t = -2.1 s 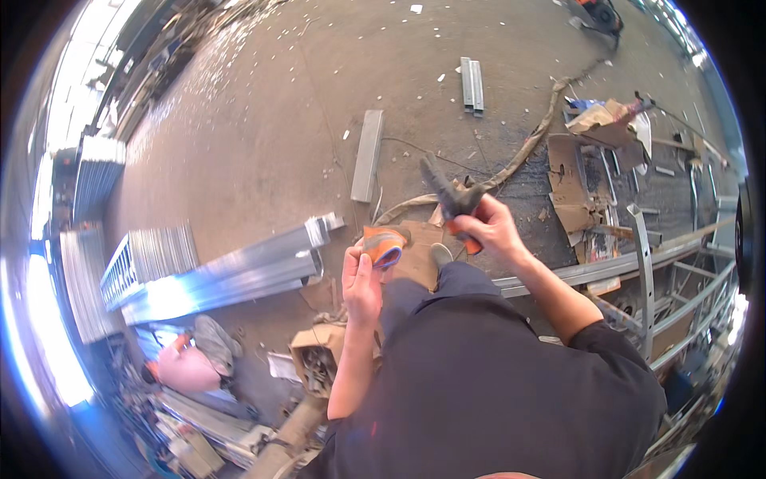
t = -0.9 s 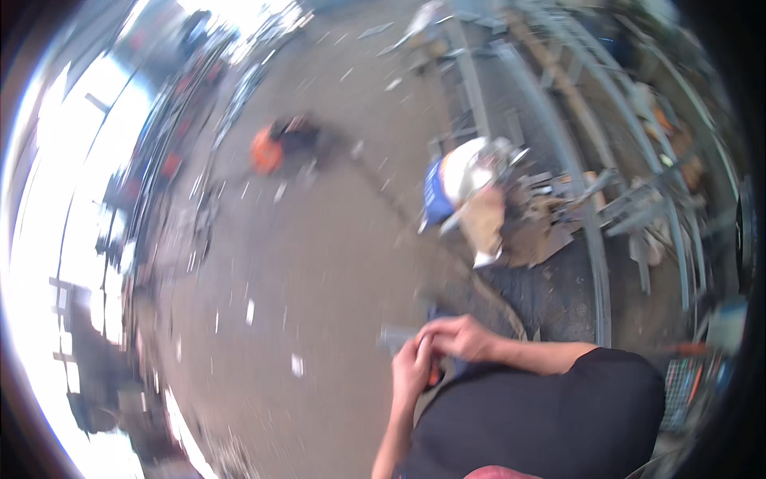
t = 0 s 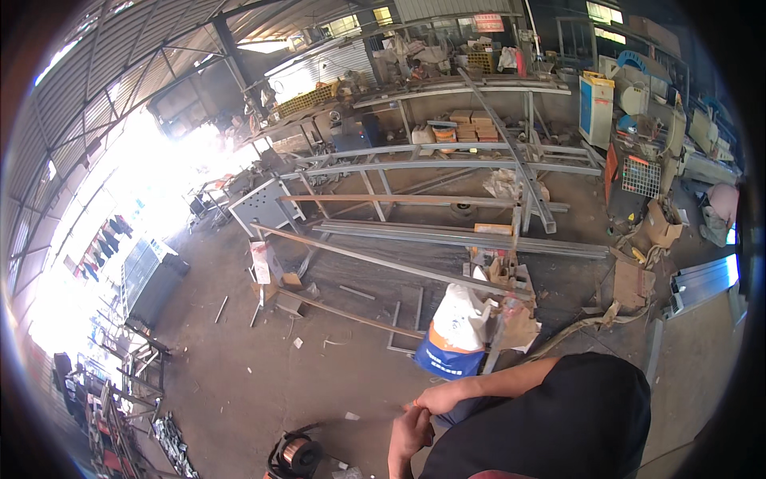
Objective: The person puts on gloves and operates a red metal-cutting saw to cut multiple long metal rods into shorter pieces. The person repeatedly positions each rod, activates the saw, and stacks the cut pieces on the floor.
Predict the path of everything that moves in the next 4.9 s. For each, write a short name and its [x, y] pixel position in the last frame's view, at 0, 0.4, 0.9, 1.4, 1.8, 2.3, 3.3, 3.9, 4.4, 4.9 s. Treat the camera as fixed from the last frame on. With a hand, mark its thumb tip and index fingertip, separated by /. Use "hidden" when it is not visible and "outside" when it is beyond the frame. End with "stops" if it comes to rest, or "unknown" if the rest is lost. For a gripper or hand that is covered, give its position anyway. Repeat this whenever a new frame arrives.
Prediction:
left hand: [426, 412]/[429, 420] [324, 380]/[323, 390] [236, 332]/[236, 340] [192, 307]/[193, 313] [171, 298]/[174, 300] [165, 274]/[166, 272] [162, 243]/[161, 243] [159, 256]/[160, 257] [141, 259]/[140, 261] [126, 275]/[124, 276]
right hand: [424, 409]/[405, 408] [306, 380]/[299, 380] [212, 344]/[210, 345] [201, 312]/[204, 314] [175, 298]/[176, 301] [166, 276]/[172, 278] [160, 242]/[162, 243] [154, 249]/[156, 250] [143, 255]/[145, 256] [131, 276]/[132, 277]

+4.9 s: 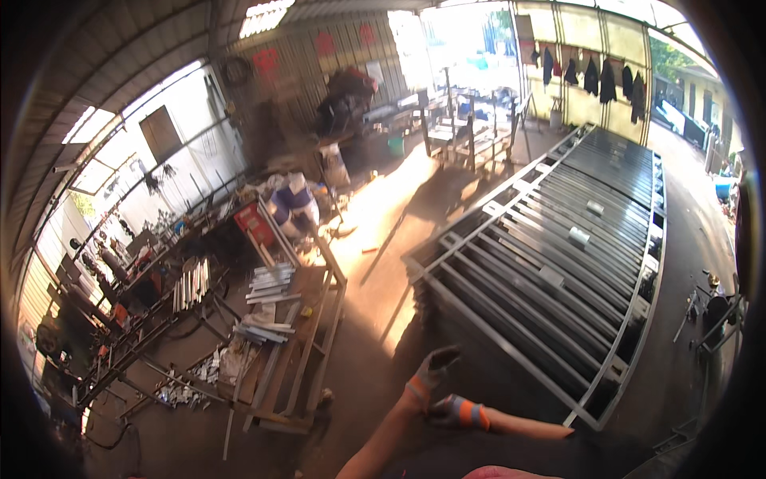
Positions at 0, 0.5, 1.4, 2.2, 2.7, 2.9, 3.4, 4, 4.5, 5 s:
left hand: [448, 368]/[453, 345] [379, 255]/[383, 246] [374, 200]/[379, 200] [385, 121]/[388, 121] [394, 107]/[395, 108] [396, 115]/[396, 115] [405, 115]/[406, 117] [387, 89]/[385, 87] [374, 80]/[371, 80] [369, 82]/[367, 81]
right hand: [430, 420]/[432, 416] [365, 296]/[367, 296] [361, 180]/[364, 185] [385, 126]/[388, 127] [384, 112]/[386, 115] [386, 107]/[389, 110] [396, 100]/[398, 102] [398, 97]/[398, 99] [382, 101]/[381, 105] [359, 120]/[358, 122]

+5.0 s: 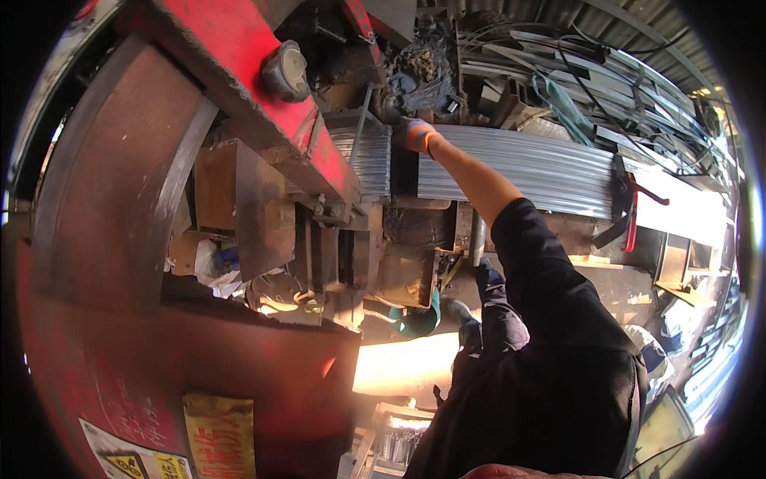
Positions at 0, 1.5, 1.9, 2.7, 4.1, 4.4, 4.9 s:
left hand: outside [275, 468]/[243, 470] outside [283, 475]/outside [277, 470]/[259, 471] [298, 467]/[281, 465] [408, 266]/[407, 256]
right hand: [390, 138]/[396, 127] [440, 291]/[447, 275] [442, 260]/[444, 264] [438, 311]/[436, 306] [379, 191]/[374, 188] [386, 199]/[376, 184] [377, 188]/[379, 189]

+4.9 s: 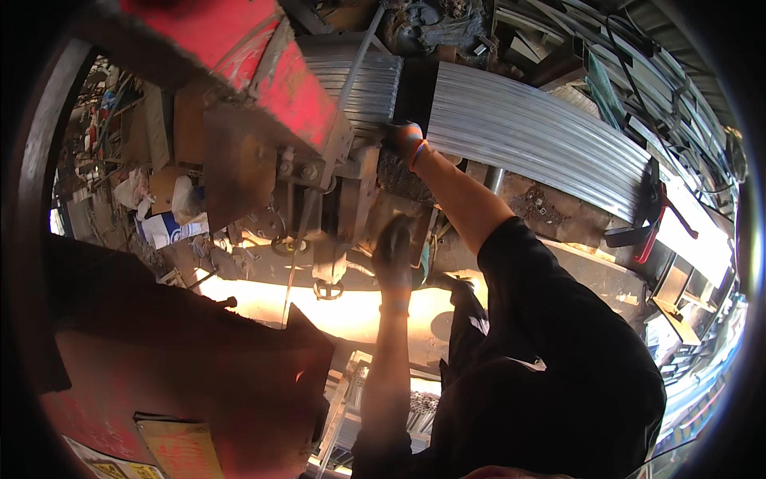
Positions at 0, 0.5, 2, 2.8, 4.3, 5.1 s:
bundle of short square metal tubes: [361, 129] [354, 135] [345, 121] [414, 140] [375, 428] [378, 405]
left hand: [403, 234]/[403, 220] [367, 165]/[380, 160] [357, 120]/[367, 114] [459, 144]/[472, 136] [376, 426]/[375, 420] [381, 405]/[379, 394]
right hand: [375, 129]/[378, 129] [380, 132]/[378, 132] [386, 106]/[385, 105] [440, 149]/[426, 151] [377, 422]/[383, 420] [387, 407]/[374, 395]

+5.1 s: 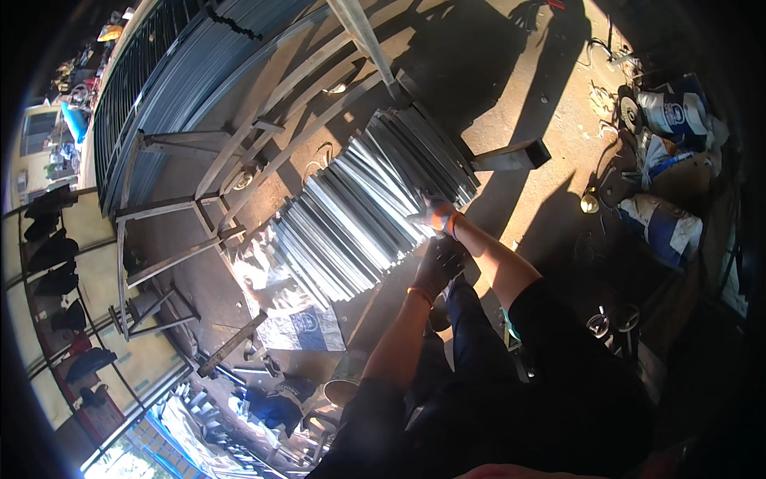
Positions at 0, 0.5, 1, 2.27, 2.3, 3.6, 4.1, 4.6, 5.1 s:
left hand: [434, 237]/[449, 238] [393, 323]/[402, 320] [524, 365]/[520, 366] [579, 427]/[572, 420] [580, 426]/[573, 420] [600, 398]/[596, 392] stops
right hand: [406, 222]/[422, 188] [493, 361]/[502, 349] [547, 428]/[549, 422] [588, 397]/[589, 394] [588, 397]/[589, 394] [590, 403]/[590, 401] [590, 403]/[589, 400] [588, 396]/[587, 394] [596, 409]/[595, 408]

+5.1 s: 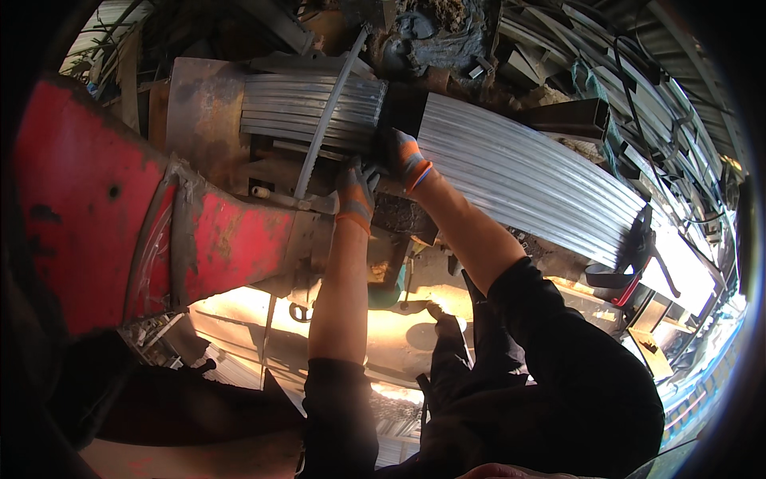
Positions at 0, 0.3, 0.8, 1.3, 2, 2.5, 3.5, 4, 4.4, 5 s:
bundle of short square metal tubes: [316, 144] [316, 144] [317, 146] [314, 140] [385, 205] [429, 412] [364, 458] [363, 424] [361, 417] [355, 417]
left hand: [352, 156]/[355, 151] [349, 152]/[356, 147] [346, 137]/[341, 133] [323, 130]/[338, 118] [442, 231]/[441, 217] [474, 372]/[483, 362] [369, 446]/[365, 443] [375, 408]/[378, 403] [365, 408]/[379, 405] [414, 411]/[416, 406]
right hand: [360, 152]/[365, 141] [373, 129]/[364, 127] [372, 142]/[363, 139] [372, 133]/[367, 134] [438, 243]/[426, 218] [471, 397]/[464, 376] [370, 440]/[372, 435] [370, 412]/[370, 413] [356, 398]/[355, 394] [409, 361]/[408, 345]

